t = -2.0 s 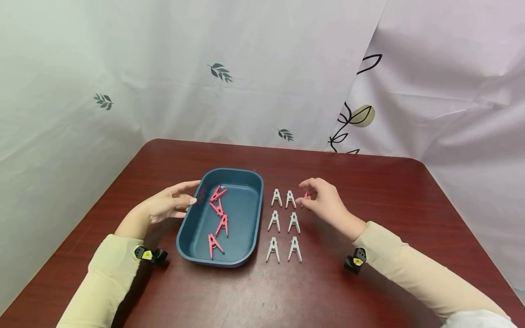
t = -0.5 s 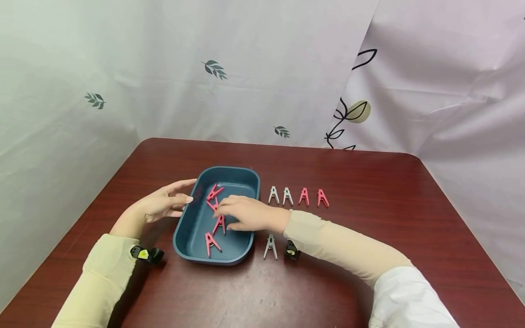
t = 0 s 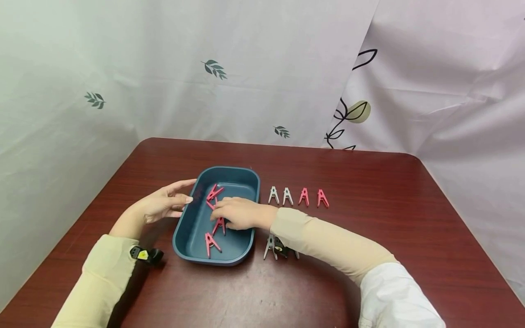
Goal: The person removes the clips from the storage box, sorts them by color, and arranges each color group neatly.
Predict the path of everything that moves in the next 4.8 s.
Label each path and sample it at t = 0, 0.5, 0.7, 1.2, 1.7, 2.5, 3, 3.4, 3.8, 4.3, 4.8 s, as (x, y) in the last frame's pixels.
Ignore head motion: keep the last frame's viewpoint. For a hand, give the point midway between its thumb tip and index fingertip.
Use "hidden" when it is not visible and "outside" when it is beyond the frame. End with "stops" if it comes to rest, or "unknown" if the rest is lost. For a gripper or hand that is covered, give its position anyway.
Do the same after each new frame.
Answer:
pink clothespin clip: (220, 225) (220, 228) (220, 228) (224, 226) (222, 223) (236, 213) (255, 210) (274, 205) (289, 206) (302, 211) (309, 216)
right hand: (212, 225) (215, 228) (217, 230) (218, 231) (216, 225) (230, 207) (251, 203) (273, 197) (287, 201) (301, 206) (306, 210)

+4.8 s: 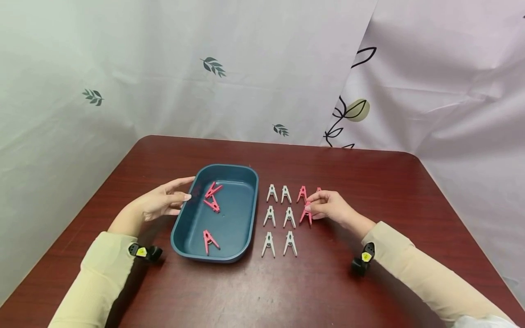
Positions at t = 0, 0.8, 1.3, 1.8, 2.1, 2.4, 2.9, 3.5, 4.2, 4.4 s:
right hand: (304, 208) (304, 213) (300, 212) (287, 207) (271, 201) (257, 201) (230, 214) (205, 227) (199, 240) (199, 244)

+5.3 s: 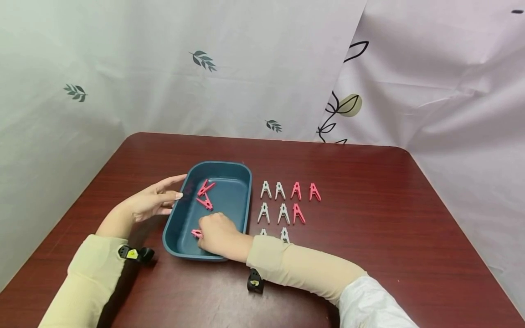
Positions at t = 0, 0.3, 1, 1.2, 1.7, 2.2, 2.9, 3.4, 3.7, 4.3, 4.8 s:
pink clothespin clip: (198, 234) (198, 229) (199, 225) (201, 221) (214, 215) (235, 204) (268, 199) (293, 197) (302, 200) (314, 210) (317, 213)
right hand: (198, 241) (193, 236) (193, 231) (193, 226) (207, 217) (229, 207) (265, 202) (290, 201) (300, 203) (313, 211) (316, 215)

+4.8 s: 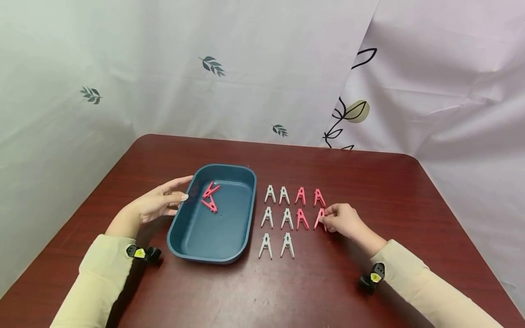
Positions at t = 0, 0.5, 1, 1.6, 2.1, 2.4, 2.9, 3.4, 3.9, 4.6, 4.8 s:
right hand: (319, 220) (322, 221) (323, 219) (309, 195) (285, 186) (272, 177) (240, 167) (212, 163) (200, 169) (198, 193) (198, 197)

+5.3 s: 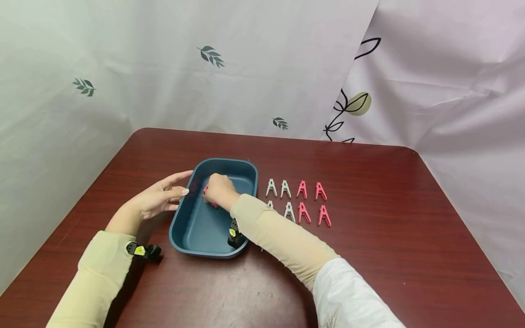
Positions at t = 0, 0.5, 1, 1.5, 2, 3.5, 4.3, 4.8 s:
pink clothespin clip: (208, 195) (204, 192) (200, 194) (208, 187) (212, 187) (253, 192) (281, 201) (301, 218)
right hand: (201, 199) (203, 200) (200, 194) (203, 195) (205, 195) (246, 189) (276, 200) (298, 215)

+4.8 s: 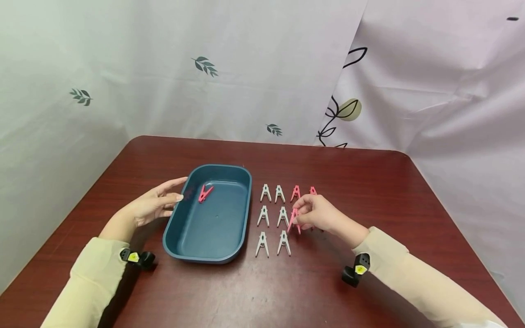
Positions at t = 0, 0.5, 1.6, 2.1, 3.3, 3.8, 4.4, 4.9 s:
pink clothespin clip: (294, 220) (301, 235) (301, 243) (301, 243) hidden hidden hidden hidden
right hand: (291, 218) (298, 233) (298, 227) (280, 210) (197, 174) (188, 176) (183, 185) (187, 187)

